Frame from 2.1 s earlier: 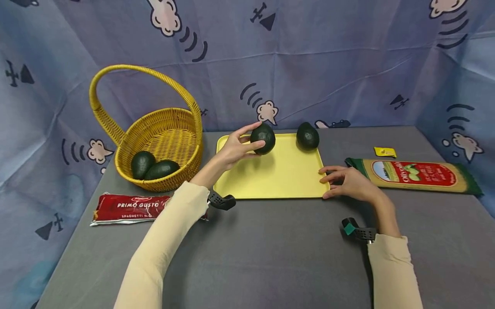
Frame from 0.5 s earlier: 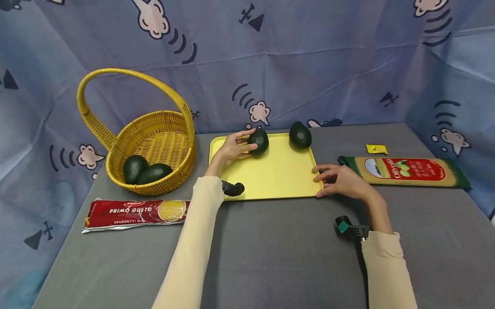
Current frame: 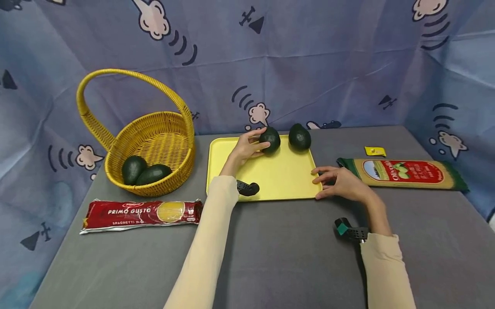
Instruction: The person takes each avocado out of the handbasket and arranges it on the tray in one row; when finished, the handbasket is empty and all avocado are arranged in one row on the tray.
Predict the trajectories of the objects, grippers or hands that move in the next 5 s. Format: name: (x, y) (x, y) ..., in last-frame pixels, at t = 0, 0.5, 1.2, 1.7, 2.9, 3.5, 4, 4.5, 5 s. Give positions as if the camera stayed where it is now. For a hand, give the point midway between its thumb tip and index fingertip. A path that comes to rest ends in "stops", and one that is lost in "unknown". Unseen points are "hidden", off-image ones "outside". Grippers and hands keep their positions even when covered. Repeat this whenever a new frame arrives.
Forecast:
left hand: (277, 136) (279, 138) (281, 138) (278, 137) (276, 136) (257, 152) (184, 152) (160, 157) (163, 155)

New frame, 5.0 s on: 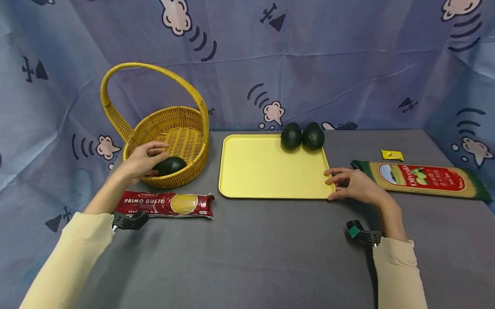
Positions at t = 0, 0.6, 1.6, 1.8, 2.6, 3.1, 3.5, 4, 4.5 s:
dark green avocado: (169, 166) (176, 163) (178, 162) (179, 162) (181, 161) (183, 160) (182, 161) (179, 162) (180, 154)
left hand: (178, 149) (183, 151) (190, 160) (191, 160) (189, 159) (194, 158) (195, 157) (191, 151) (190, 143)

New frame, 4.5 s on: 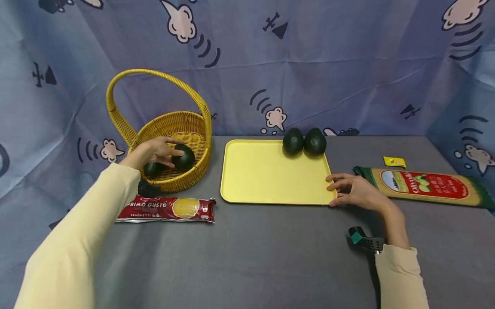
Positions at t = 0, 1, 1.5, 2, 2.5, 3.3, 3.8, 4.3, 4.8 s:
dark green avocado: (183, 158) (190, 152) (187, 147) (185, 144) (203, 151) (256, 157) (258, 152) stops
left hand: (193, 147) (201, 143) (195, 139) (191, 136) (210, 145) (264, 155) (269, 148) (268, 149) (264, 147)

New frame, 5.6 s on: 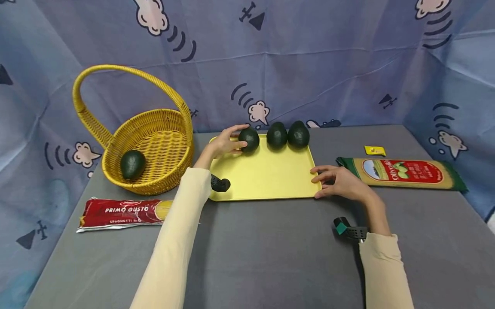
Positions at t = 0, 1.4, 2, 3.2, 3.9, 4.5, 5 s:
dark green avocado: (132, 165) (132, 165) (132, 165) (132, 165) (135, 165) (137, 155) (138, 154)
left hand: (256, 136) (261, 134) (257, 141) (149, 157) (160, 152) (161, 141) (149, 145)

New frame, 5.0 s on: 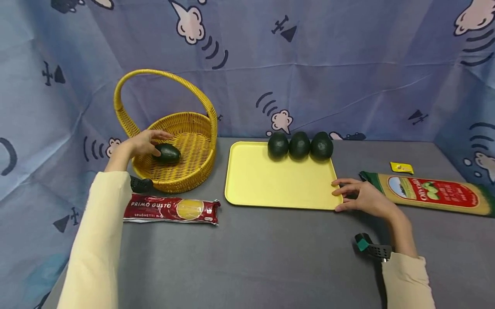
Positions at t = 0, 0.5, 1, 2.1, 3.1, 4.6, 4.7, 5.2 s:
dark green avocado: (167, 154) (166, 152) (170, 152) (173, 142) (189, 145) (252, 154) (250, 155) (248, 152)
left hand: (175, 146) (171, 152) (182, 146) (183, 138) (198, 145) (264, 150) (263, 151) (257, 147)

